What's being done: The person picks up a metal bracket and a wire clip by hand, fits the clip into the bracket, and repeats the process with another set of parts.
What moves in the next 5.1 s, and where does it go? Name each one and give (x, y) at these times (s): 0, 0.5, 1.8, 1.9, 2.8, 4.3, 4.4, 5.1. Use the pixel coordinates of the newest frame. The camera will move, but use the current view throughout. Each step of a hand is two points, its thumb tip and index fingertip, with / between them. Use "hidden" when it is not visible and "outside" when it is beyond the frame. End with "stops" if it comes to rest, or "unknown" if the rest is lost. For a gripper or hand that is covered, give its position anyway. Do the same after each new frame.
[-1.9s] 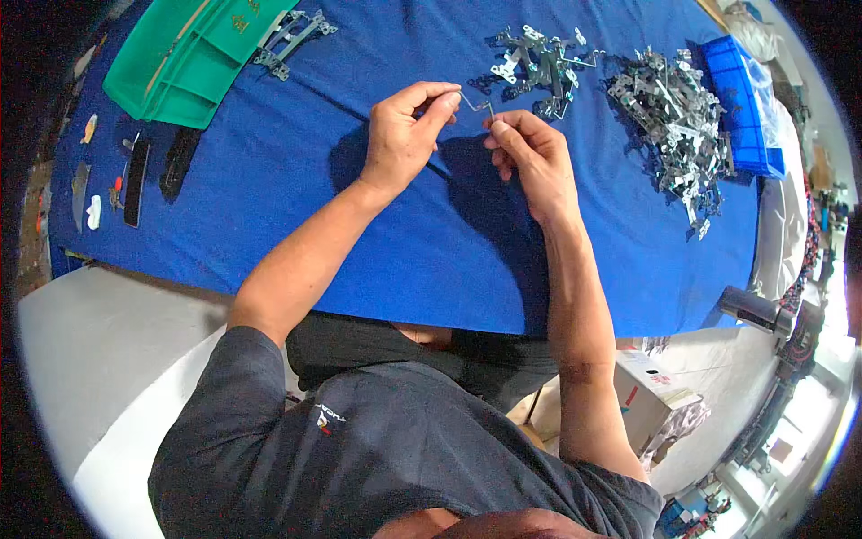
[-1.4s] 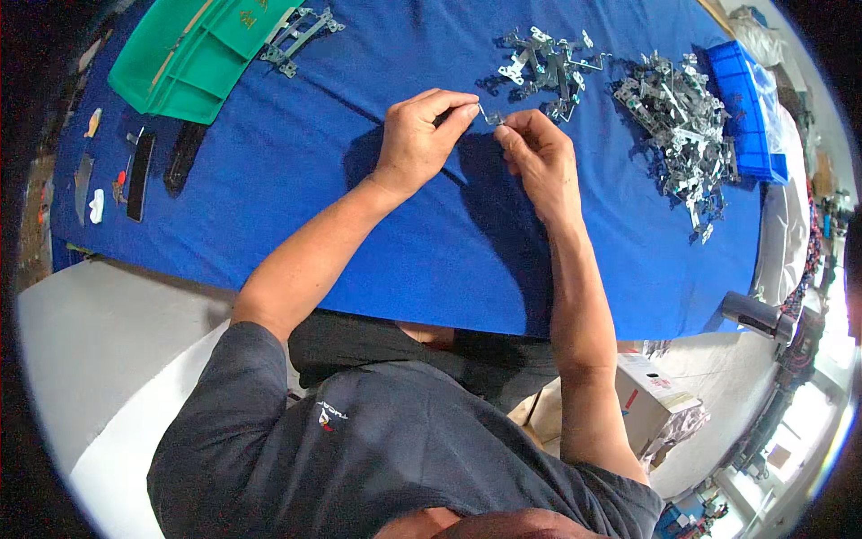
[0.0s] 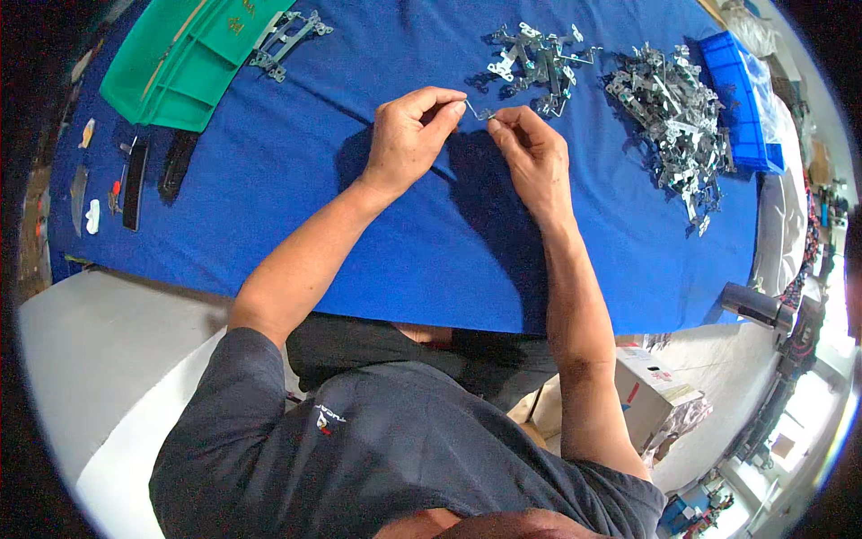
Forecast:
right hand: (493, 123)/(495, 124) (485, 127)/(490, 119) (490, 126)/(493, 118) (493, 121)/(498, 112) (492, 121)/(497, 120) (490, 120)/(493, 117) (489, 123)/(492, 120) (488, 119)/(477, 127)

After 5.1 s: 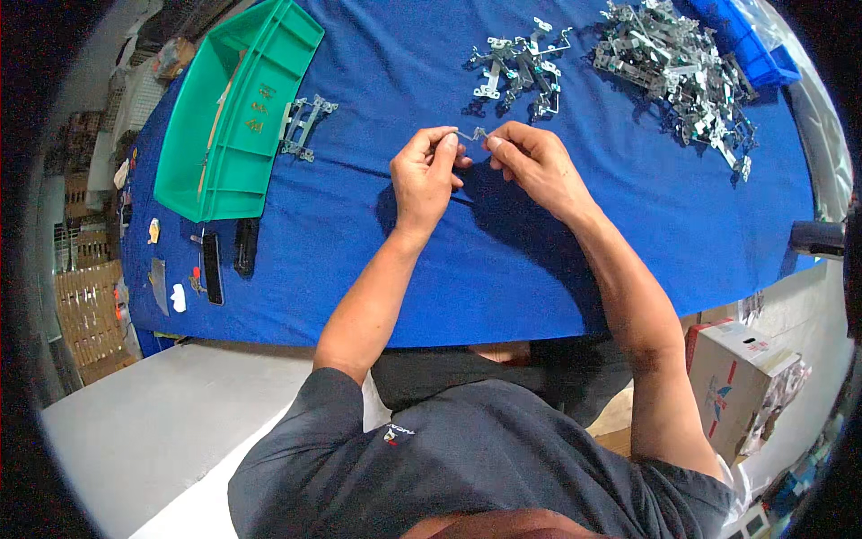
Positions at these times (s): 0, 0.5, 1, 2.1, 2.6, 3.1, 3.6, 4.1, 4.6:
bent metal bracket: (467, 135) (476, 140) (492, 151) (329, 106) (330, 107) (311, 128) stops
thin metal wire pin: (485, 136) (491, 138) hidden hidden (473, 139) (464, 128) (463, 135) (463, 141) hidden
left hand: (453, 137)/(458, 132) (463, 139)/(464, 132) (482, 148)/(482, 140) (327, 114)/(308, 91) (329, 102)/(319, 73) outside/(625, 528) (592, 84)/(597, 66) (540, 47)/(529, 38) (475, 35)/(467, 9)
right hand: (493, 141)/(490, 150) (496, 144)/(501, 141) (500, 136)/(504, 132) (492, 138)/(500, 136) (481, 151)/(490, 147) (469, 140)/(480, 136) (469, 148)/(471, 140) (471, 150)/(479, 146) (468, 148)/(480, 144)

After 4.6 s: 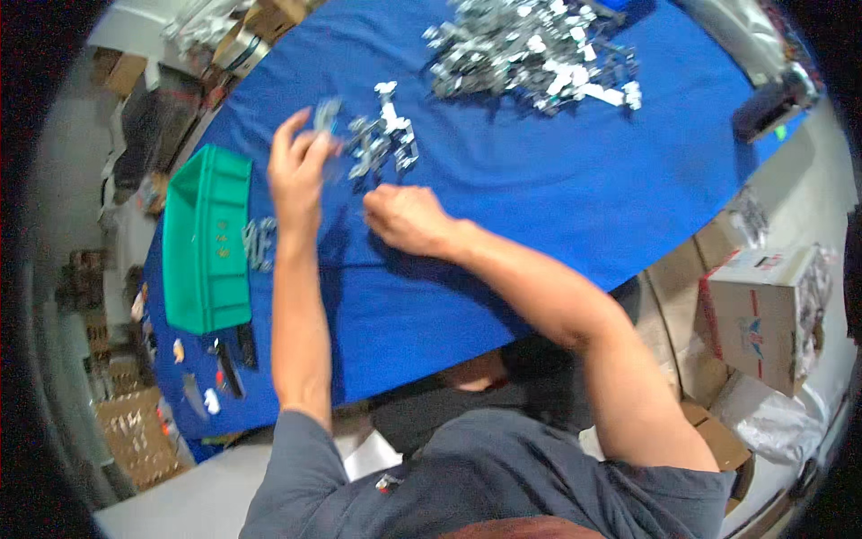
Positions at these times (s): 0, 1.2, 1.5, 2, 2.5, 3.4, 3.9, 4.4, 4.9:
bent metal bracket: (327, 128) (372, 191) (361, 198) (366, 202) (364, 211) (371, 212) (381, 217) (363, 204) (365, 214)
left hand: (324, 136)/(315, 115) (360, 203)/(367, 188) (350, 211)/(358, 199) (359, 212)/(360, 200) (360, 217)/(353, 202) (368, 218)/(361, 202) (376, 222)/(370, 206) (353, 212)/(358, 200) (362, 219)/(357, 203)
right hand: (370, 218)/(380, 210) (389, 193)/(393, 195) (381, 201)/(391, 200) (387, 198)/(396, 199) (385, 201)/(391, 201) (391, 206)/(390, 201) (383, 198)/(391, 208) (383, 200)/(384, 201) (387, 203)/(395, 200)

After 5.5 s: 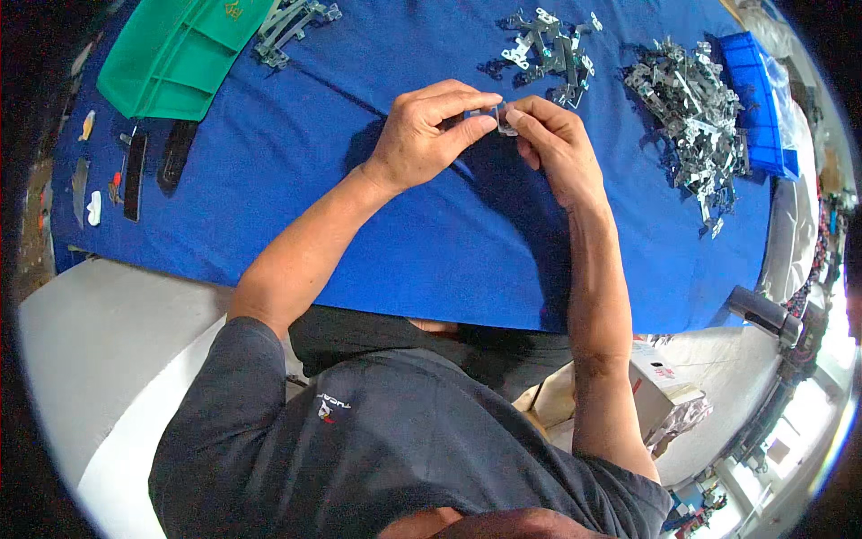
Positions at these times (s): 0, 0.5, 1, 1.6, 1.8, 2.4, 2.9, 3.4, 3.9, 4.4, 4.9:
bent metal bracket: (497, 119) (483, 89) (488, 107) (499, 123) (485, 91) (491, 108) (497, 121) (483, 89) (491, 106) (499, 119) (482, 85)
left hand: (487, 123)/(495, 102) (469, 89)/(472, 75) (480, 108)/(485, 86) (488, 126)/(496, 105) (468, 90)/(472, 77) (479, 110)/(485, 88) (488, 122)/(495, 102) (467, 88)/(470, 75) (480, 111)/(485, 87) (488, 120)/(494, 98) (464, 83)/(469, 74)
right hand: (514, 111)/(501, 118) (511, 107)/(503, 114) (507, 112)/(503, 115) (529, 95)/(515, 104) (516, 104)/(507, 114) (511, 108)/(502, 110) (526, 97)/(512, 109) (508, 108)/(502, 119) (513, 107)/(504, 113) (526, 98)/(513, 109) (514, 105)/(506, 116)

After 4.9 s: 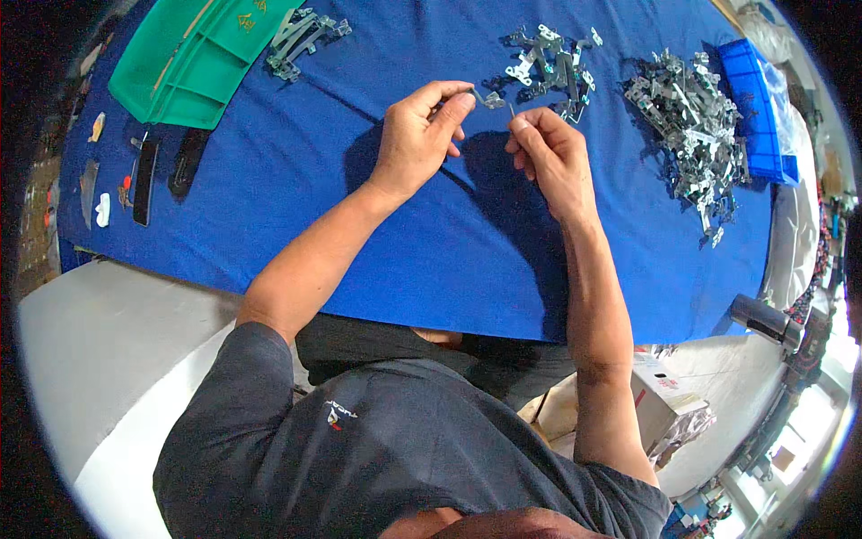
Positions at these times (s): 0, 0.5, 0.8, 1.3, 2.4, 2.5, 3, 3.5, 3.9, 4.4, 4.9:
bent metal bracket: (485, 101) (490, 118) (490, 120) (495, 130) (490, 114) (490, 118) (497, 132) (486, 104) (491, 113) (491, 118) (486, 104)
left hand: (468, 99)/(472, 90) (481, 121)/(484, 102) (481, 122)/(483, 105) (484, 129)/(490, 112) (475, 111)/(477, 98) (478, 117)/(482, 101) (485, 135)/(492, 116) (473, 102)/(474, 94) (481, 118)/(482, 97) (487, 129)/(488, 104) (475, 104)/(474, 93)

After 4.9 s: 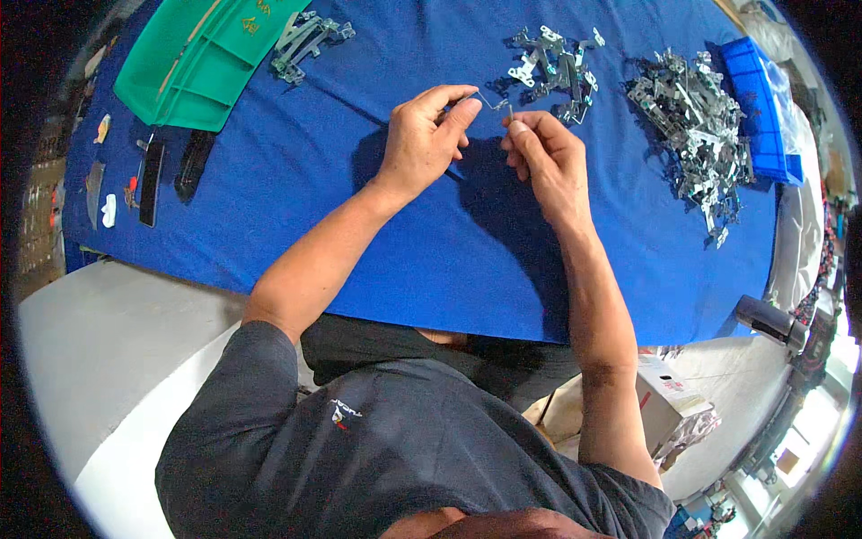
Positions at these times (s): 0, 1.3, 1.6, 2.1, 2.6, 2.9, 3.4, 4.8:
thin metal wire pin: (510, 113) (511, 113) (508, 116) (506, 120) (533, 110) (509, 114) (510, 120) (516, 117)
left hand: (479, 105)/(478, 95) (474, 105)/(476, 95) (479, 108)/(479, 98) (486, 123)/(484, 101) (485, 116)/(483, 99) (478, 107)/(477, 95) (486, 119)/(482, 100) (490, 117)/(485, 100)
right hand: (517, 124)/(506, 125) (515, 124)/(506, 129) (510, 125)/(503, 130) (512, 123)/(513, 122) (533, 117)/(529, 117) (512, 126)/(507, 126) (514, 128)/(517, 125) (518, 126)/(519, 125)

